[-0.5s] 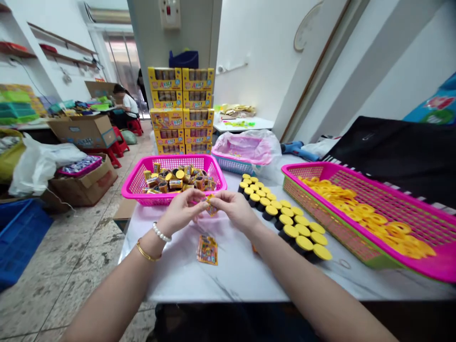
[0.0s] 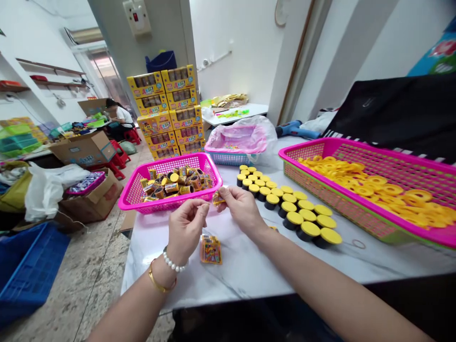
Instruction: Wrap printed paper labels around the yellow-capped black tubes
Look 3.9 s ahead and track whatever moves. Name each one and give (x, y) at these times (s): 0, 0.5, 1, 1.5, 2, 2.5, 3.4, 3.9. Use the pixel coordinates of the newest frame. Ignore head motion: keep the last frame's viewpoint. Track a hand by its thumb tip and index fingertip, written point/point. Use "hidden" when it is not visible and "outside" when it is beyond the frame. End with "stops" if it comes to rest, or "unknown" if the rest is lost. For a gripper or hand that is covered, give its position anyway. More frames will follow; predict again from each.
printed orange paper label: (219, 199) (210, 202) (203, 204) (197, 199) (196, 201) (196, 203) (209, 195) (195, 211)
yellow-capped black tube: (219, 191) (219, 191) (219, 191) (220, 203) (209, 199) (210, 202) (215, 195) (199, 210)
left hand: (209, 205)/(207, 209) (207, 202)/(208, 209) (204, 200)/(201, 204) (194, 198)/(188, 201) (196, 199)/(190, 200) (201, 199)/(199, 202) (190, 191)/(192, 191) (208, 213)/(207, 204)
right hand: (219, 185)/(219, 200) (215, 194)/(218, 208) (206, 205)/(204, 215) (223, 205)/(216, 199) (214, 202)/(212, 191) (213, 207)/(212, 198) (218, 200)/(226, 188) (208, 213)/(208, 204)

